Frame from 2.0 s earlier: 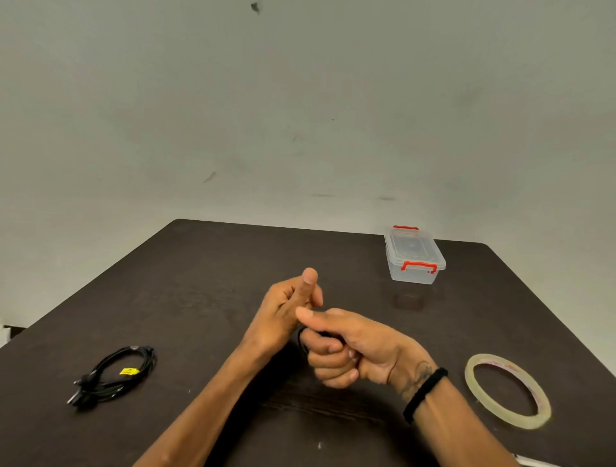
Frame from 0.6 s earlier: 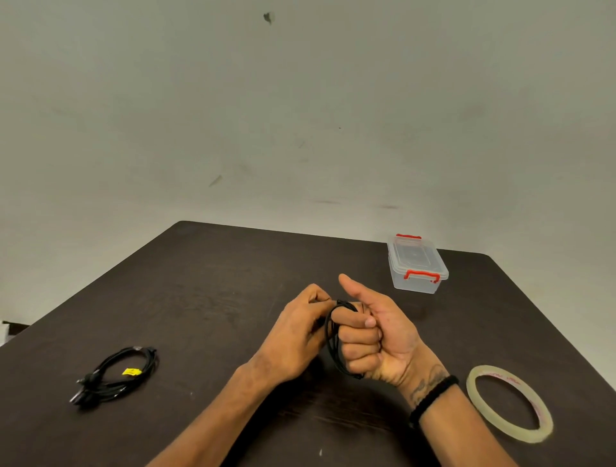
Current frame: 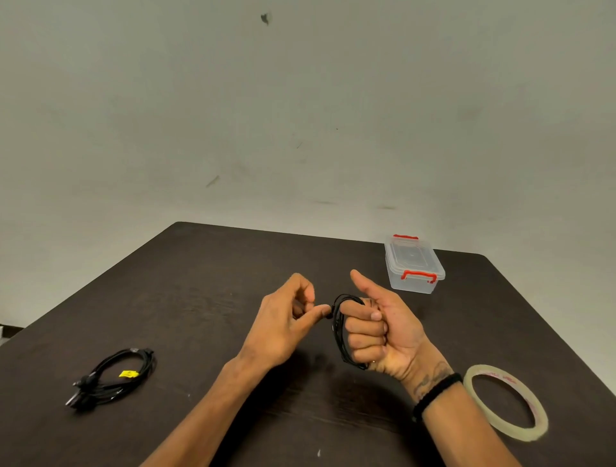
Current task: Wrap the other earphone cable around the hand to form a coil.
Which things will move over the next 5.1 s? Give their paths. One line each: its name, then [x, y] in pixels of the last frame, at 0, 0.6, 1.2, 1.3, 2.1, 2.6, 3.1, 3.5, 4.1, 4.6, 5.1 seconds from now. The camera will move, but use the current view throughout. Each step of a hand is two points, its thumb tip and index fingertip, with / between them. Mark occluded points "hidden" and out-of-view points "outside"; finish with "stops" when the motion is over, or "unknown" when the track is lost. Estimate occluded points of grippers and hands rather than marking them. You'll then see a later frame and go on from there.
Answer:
black earphone cable with yellow tag: [341, 331] [342, 327] [338, 339] [337, 338] [321, 341] [338, 330] [334, 336] [341, 330] [325, 310] [324, 321] [321, 311]
left hand: [328, 307]/[314, 301] [331, 305]/[325, 294] [329, 310]/[349, 304] [333, 309]/[352, 301] [318, 292]/[328, 291] [333, 302]/[348, 302] [336, 327]/[344, 319] [335, 316]/[342, 314] [311, 303]/[312, 301] [298, 299]/[309, 278] [318, 305]/[320, 301]
right hand: [345, 277]/[370, 319] [347, 276]/[372, 318] [336, 283]/[365, 325] [334, 283]/[364, 325] [323, 288]/[349, 329] [346, 273]/[368, 319] [334, 287]/[365, 330] [341, 282]/[367, 323] [324, 299]/[328, 295] [331, 311]/[329, 302] [339, 299]/[334, 290]

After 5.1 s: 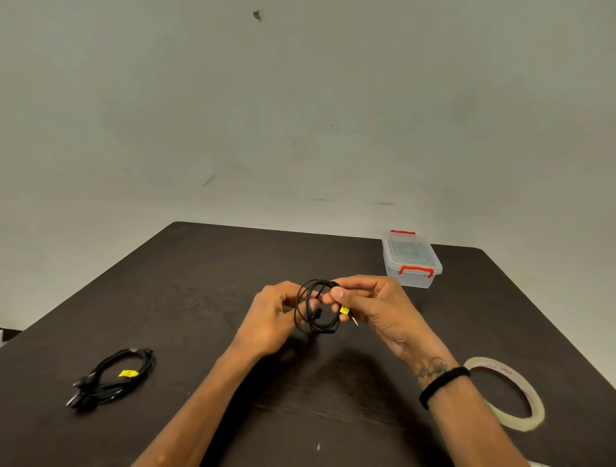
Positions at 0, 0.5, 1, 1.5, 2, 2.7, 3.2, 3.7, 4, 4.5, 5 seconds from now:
black earphone cable with yellow tag: [319, 307] [325, 305] [320, 310] [323, 310] [325, 313] [318, 315] [316, 321] [314, 309] [315, 316] [322, 303] [325, 305]
left hand: [316, 301]/[318, 297] [308, 282]/[326, 297] [316, 307]/[322, 301] [323, 307]/[308, 275] [327, 314]/[312, 256] [322, 307]/[333, 291] [314, 294]/[317, 284] [288, 273]/[286, 269] [292, 276]/[285, 268] [299, 280]/[309, 283] [313, 296]/[317, 294]
right hand: [336, 294]/[331, 286] [335, 292]/[336, 284] [329, 297]/[327, 291] [332, 295]/[331, 290] [328, 295]/[329, 286] [328, 298]/[324, 290] [322, 305]/[319, 297] [325, 301]/[324, 296] [330, 305]/[319, 301] [337, 292]/[331, 285] [335, 290]/[334, 282]

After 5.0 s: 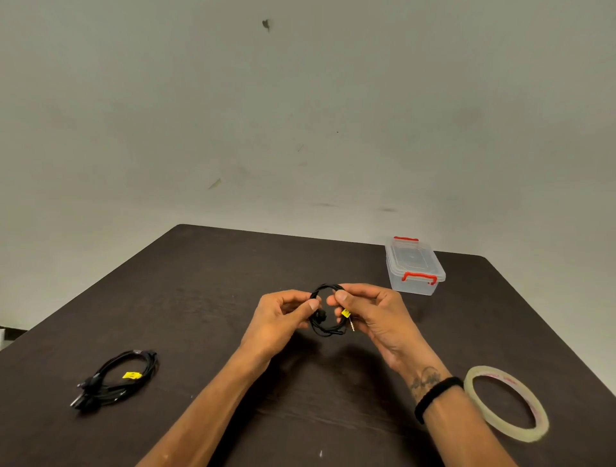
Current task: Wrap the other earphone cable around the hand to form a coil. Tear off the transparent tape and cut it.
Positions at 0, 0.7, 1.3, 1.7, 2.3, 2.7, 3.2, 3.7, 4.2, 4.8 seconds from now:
black earphone cable with yellow tag: [328, 310] [321, 319] [319, 338] stops
black-handled scissors: hidden outside outside outside outside outside outside outside outside [596, 444]
left hand: [317, 301]/[320, 299] [299, 312]/[305, 303] [313, 298]/[307, 314] [280, 274]/[294, 287] [479, 447]/[448, 395] [496, 418]/[471, 389] [482, 407]/[473, 402] [439, 386]/[436, 385] [441, 389]/[443, 384] [442, 389]/[447, 387]
right hand: [339, 295]/[337, 287] [336, 314]/[336, 313] [328, 313]/[334, 318] [345, 295]/[344, 306] [534, 428]/[528, 401] [521, 439]/[507, 417] [526, 437]/[508, 418] [588, 450]/[564, 416] outside outside

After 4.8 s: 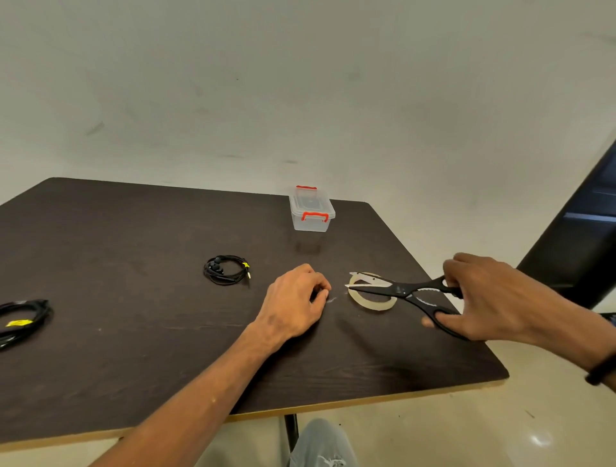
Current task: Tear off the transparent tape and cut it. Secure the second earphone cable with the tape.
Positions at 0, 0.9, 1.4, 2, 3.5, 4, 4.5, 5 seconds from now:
black earphone cable with yellow tag: [226, 270] [226, 270] [226, 270] [226, 270] [229, 272] [229, 263] [233, 251] [234, 245]
black-handled scissors: [404, 291] [388, 293] [390, 309] [376, 321] stops
small piece of transparent tape: hidden hidden hidden [324, 275] hidden [233, 242] [240, 225] hidden
left hand: [326, 288]/[330, 287] [326, 286]/[329, 284] [309, 274]/[313, 275] [319, 278]/[323, 275] [233, 254]/[231, 249] [229, 246]/[227, 244] [236, 231]/[237, 227] [239, 224]/[241, 221]
right hand: [422, 324]/[457, 297] [399, 312]/[421, 279] [402, 332]/[431, 313] [381, 313]/[384, 305] [243, 234]/[252, 222] [238, 241]/[244, 219] [241, 239]/[246, 211] [244, 229]/[251, 207]

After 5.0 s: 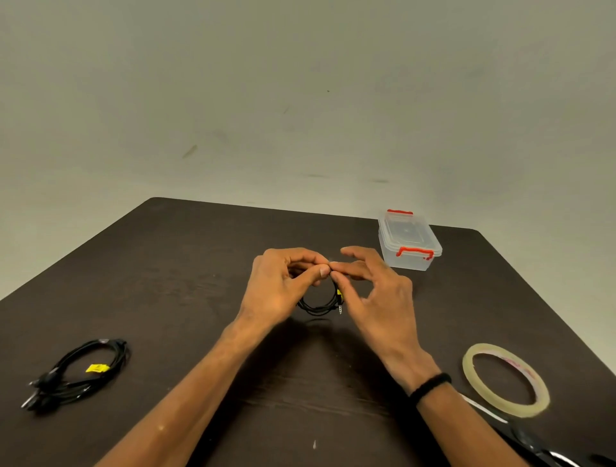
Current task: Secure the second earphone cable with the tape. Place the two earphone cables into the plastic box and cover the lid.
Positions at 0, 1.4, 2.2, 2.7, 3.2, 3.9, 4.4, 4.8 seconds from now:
black earphone cable with yellow tag: [320, 296] [328, 299] [327, 300] [316, 284] [229, 302] [144, 377] stops
small piece of transparent tape: hidden hidden hidden [321, 261] [229, 276] hidden hidden hidden
left hand: [326, 268]/[329, 264] [329, 271]/[331, 270] [329, 273]/[333, 273] [304, 254]/[311, 256] [199, 294]/[202, 295] [95, 326]/[94, 351] [301, 272]/[300, 280] [399, 254]/[399, 247]
right hand: [332, 275]/[343, 247] [329, 286]/[332, 269] [337, 280]/[336, 274] [334, 281]/[338, 272] [253, 291]/[259, 280] [161, 329]/[180, 333] [316, 277]/[324, 283] [417, 232]/[419, 253]

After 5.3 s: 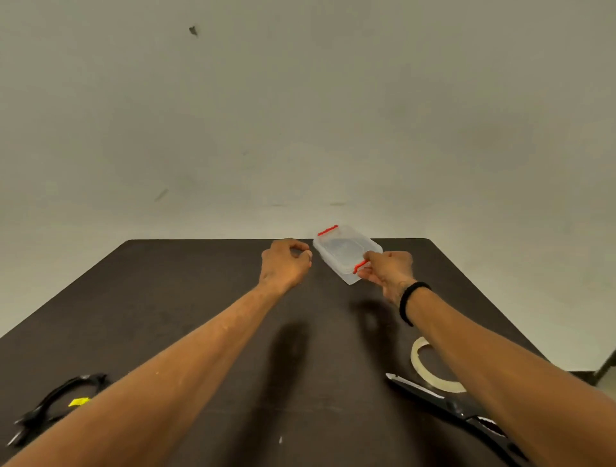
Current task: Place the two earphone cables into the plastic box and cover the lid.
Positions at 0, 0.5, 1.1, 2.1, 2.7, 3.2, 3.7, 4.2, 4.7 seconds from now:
black earphone cable with yellow tag: [126, 397] [126, 397] [126, 397] [126, 397] [126, 397] [126, 397] [126, 397] [133, 398] [127, 377]
black earphone cable with yellow tag: [60, 404] [60, 404] [60, 404] [60, 404] [60, 404] [60, 404] [63, 410] [59, 404] [38, 385]
clear plastic box with red latches: [346, 259] [283, 351] [280, 369] stops
clear plastic lid: [346, 246] [280, 331] [275, 348] [268, 341] [177, 275] [145, 315] [109, 333] stops
left hand: [306, 250]/[306, 248] [232, 322]/[232, 328] [209, 340]/[221, 349] [215, 323]/[211, 343] [120, 262]/[134, 283] [106, 318]/[109, 322] [71, 384]/[49, 390] [64, 378]/[53, 379] [31, 357]/[38, 348]
right hand: [364, 258]/[368, 262] [324, 317]/[322, 318] [327, 332]/[327, 337] [325, 327]/[331, 335] [236, 243]/[234, 257] [205, 297]/[209, 299] [135, 369]/[144, 357] [149, 365]/[143, 363] [145, 335]/[137, 337]

